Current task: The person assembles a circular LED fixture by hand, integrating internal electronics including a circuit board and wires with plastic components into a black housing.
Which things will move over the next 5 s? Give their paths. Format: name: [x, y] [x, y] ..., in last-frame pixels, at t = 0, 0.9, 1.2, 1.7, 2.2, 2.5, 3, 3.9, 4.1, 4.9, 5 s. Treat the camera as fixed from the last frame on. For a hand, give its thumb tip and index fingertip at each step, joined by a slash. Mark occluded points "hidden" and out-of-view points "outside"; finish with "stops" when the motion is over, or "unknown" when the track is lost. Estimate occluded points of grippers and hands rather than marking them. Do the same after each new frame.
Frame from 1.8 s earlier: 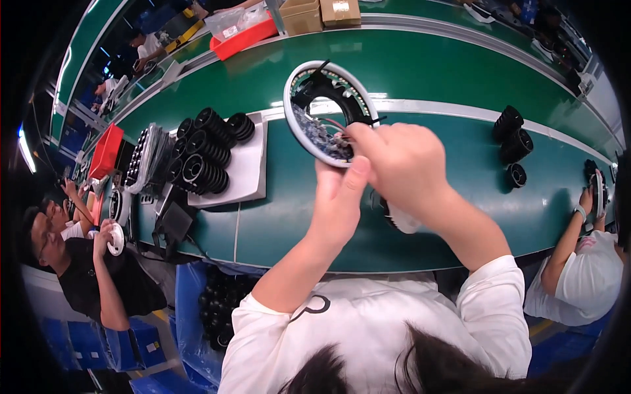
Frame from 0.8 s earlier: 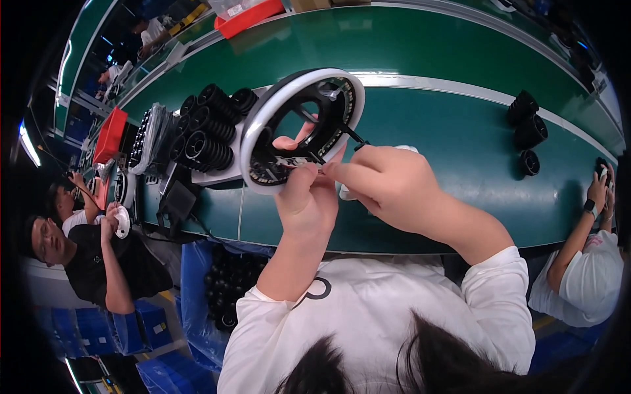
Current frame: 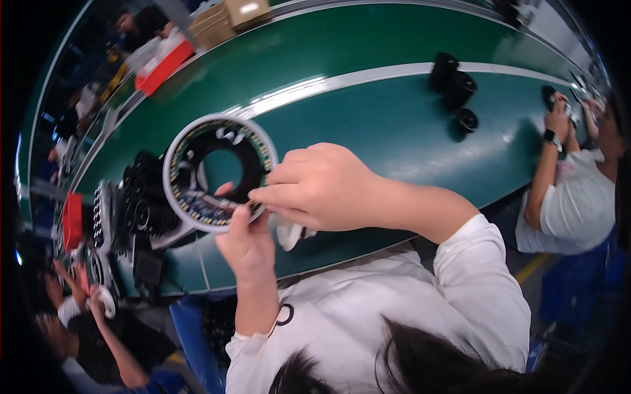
round black LED housing with white rim: [221, 172] [243, 169] [252, 175] [243, 185] [243, 169] [238, 175] [252, 181] [255, 187] [285, 182] stops
white disc with motor assembly and wires: [292, 230] [298, 211] [302, 233] [293, 241] [298, 215] [301, 192] [345, 177] [368, 154] [374, 153] [317, 189] [337, 184]
black plastic cup insert: [466, 121] [457, 124] [248, 174] [242, 185] [240, 171] [236, 176] [249, 182] [253, 185] [289, 182] hidden hidden
left hand: [243, 206]/[228, 183] [252, 210]/[236, 181] [264, 216]/[254, 187] [260, 225]/[241, 196] [253, 205]/[245, 180] [257, 211]/[240, 183] [280, 220]/[256, 203] [283, 226]/[264, 200] [304, 217]/[294, 197] [313, 221]/[293, 196] [317, 221]/[298, 196]
right hand: [293, 200]/[274, 192] [441, 128]/[443, 119] [292, 198]/[274, 191] [283, 222]/[252, 196] [312, 262]/[295, 269] [321, 221]/[302, 229] [341, 199]/[324, 203] [358, 184]/[341, 163] [377, 191]/[378, 157] [343, 202]/[352, 143] [360, 194]/[367, 141]

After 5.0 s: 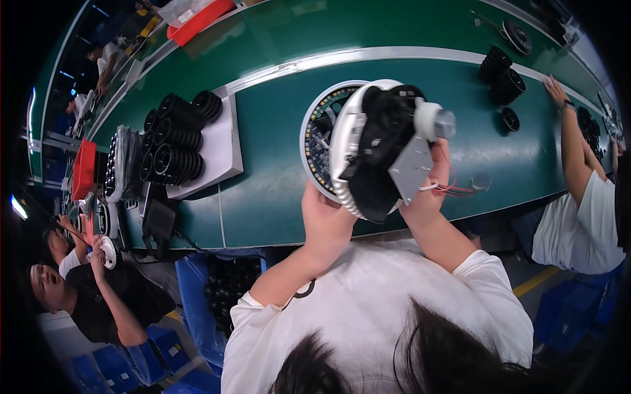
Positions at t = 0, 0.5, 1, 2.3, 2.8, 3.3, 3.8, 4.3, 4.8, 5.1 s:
round black LED housing with white rim: [333, 141] [336, 148] [339, 146] [354, 144] [350, 142] [345, 141] [360, 164] [399, 181] [389, 187] [374, 180]
white disc with motor assembly and wires: [385, 151] [387, 151] [392, 154] [402, 153] [386, 145] [375, 144] [365, 198] [375, 193] [372, 198] [361, 195]
left hand: [361, 186]/[342, 157] [379, 203]/[345, 162] [383, 198]/[340, 159] [386, 217]/[357, 161] [378, 209]/[359, 162] [377, 210]/[355, 159] [346, 200]/[344, 160] [319, 192]/[359, 179] [331, 198]/[346, 171] [322, 195]/[340, 168]
right hand: [415, 162]/[422, 112] [412, 170]/[421, 112] [421, 174]/[426, 113] [424, 169]/[430, 115] [421, 157]/[418, 113] [407, 159]/[410, 109] [393, 218]/[375, 158] [403, 169]/[376, 139] [399, 153]/[373, 142] [411, 187]/[392, 153]

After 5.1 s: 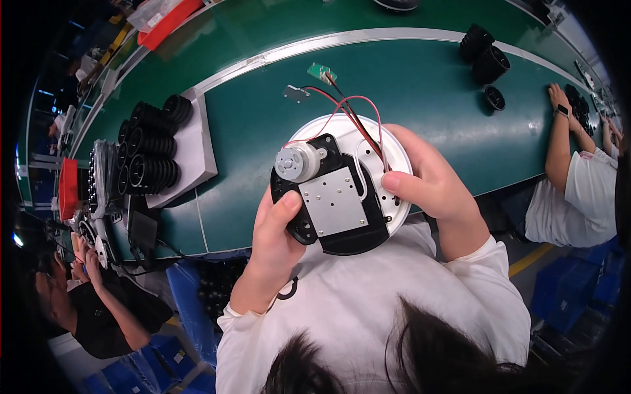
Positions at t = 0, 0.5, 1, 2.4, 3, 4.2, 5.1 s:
round black LED housing with white rim: [353, 169] [338, 167] [363, 159] [189, 58] stops
white disc with motor assembly and wires: [341, 185] [331, 182] [377, 196] [207, 65] stops
black plastic cup insert: hidden hidden [342, 141] [182, 56] stops
left hand: [293, 193]/[313, 162] [285, 189]/[301, 154] [346, 211]/[327, 159] [251, 75]/[234, 54] [211, 308]/[211, 306] [242, 290]/[242, 288] [243, 290]/[243, 288]
right hand: [388, 177]/[366, 142] [390, 169]/[366, 134] [372, 152]/[364, 130] [372, 164]/[358, 161] [315, 128]/[297, 107] [197, 115]/[196, 83] [198, 113]/[188, 79]

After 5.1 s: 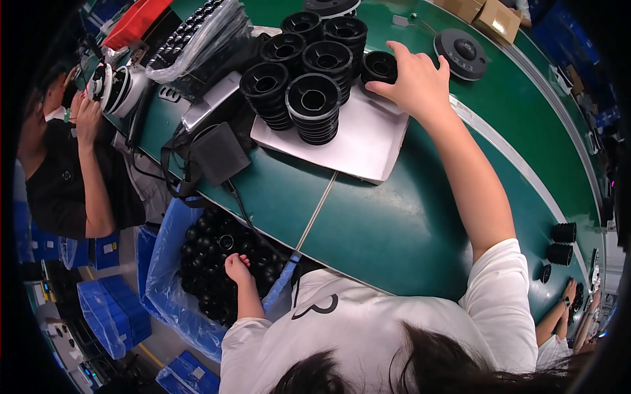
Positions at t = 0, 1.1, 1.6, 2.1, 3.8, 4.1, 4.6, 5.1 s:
right hand: [377, 88]/[396, 49] [382, 95]/[397, 53] [380, 96]/[393, 52] [384, 93]/[399, 50] [313, 144]/[340, 118] [312, 143]/[333, 118] [315, 138]/[326, 119] [310, 145]/[328, 120]

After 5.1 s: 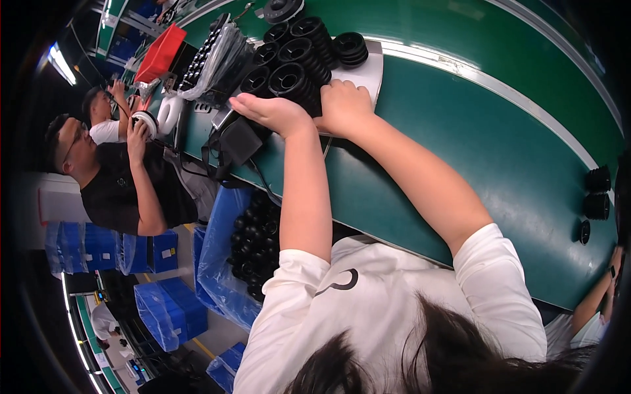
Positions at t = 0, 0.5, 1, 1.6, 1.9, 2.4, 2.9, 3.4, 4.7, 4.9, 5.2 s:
stack of black plastic cups: hidden hidden hidden [299, 223] [315, 230] [317, 233] [314, 233] [322, 226] [287, 241] stops
left hand: [239, 98]/[232, 96] [263, 230]/[249, 227] [308, 223]/[292, 215] [306, 225]/[296, 219] [322, 234]/[309, 220] [328, 239]/[316, 230] [324, 236]/[313, 233] [329, 240]/[327, 228] [293, 240]/[281, 232] [288, 245]/[282, 239] [291, 243]/[279, 241]
right hand: [320, 122]/[332, 100] [401, 152]/[388, 129] [501, 162]/[495, 152] [499, 159]/[493, 151] [496, 159]/[490, 151] stops

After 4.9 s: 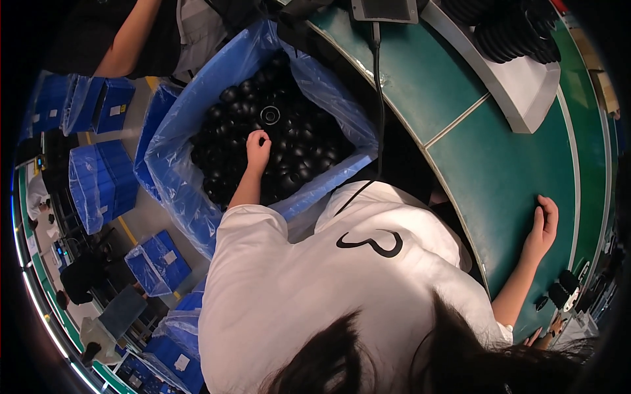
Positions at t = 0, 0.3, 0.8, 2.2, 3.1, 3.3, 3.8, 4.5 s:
stack of black plastic cups: [263, 141] [267, 136] [258, 154] [237, 137] [562, 177] [562, 177] [567, 159] [569, 165]
left hand: [271, 141]/[267, 132] [274, 141]/[260, 131] [270, 149]/[259, 136] [229, 130]/[231, 115] [568, 179]/[565, 173] [567, 181]/[560, 174] [571, 160]/[574, 152] [575, 161]/[583, 150]
right hand: [540, 210]/[540, 201] [540, 212]/[540, 202] [530, 213]/[531, 204] [522, 208]/[520, 199] [536, 191]/[574, 184] [540, 185]/[576, 182] [546, 171]/[575, 161] [550, 178]/[582, 169]

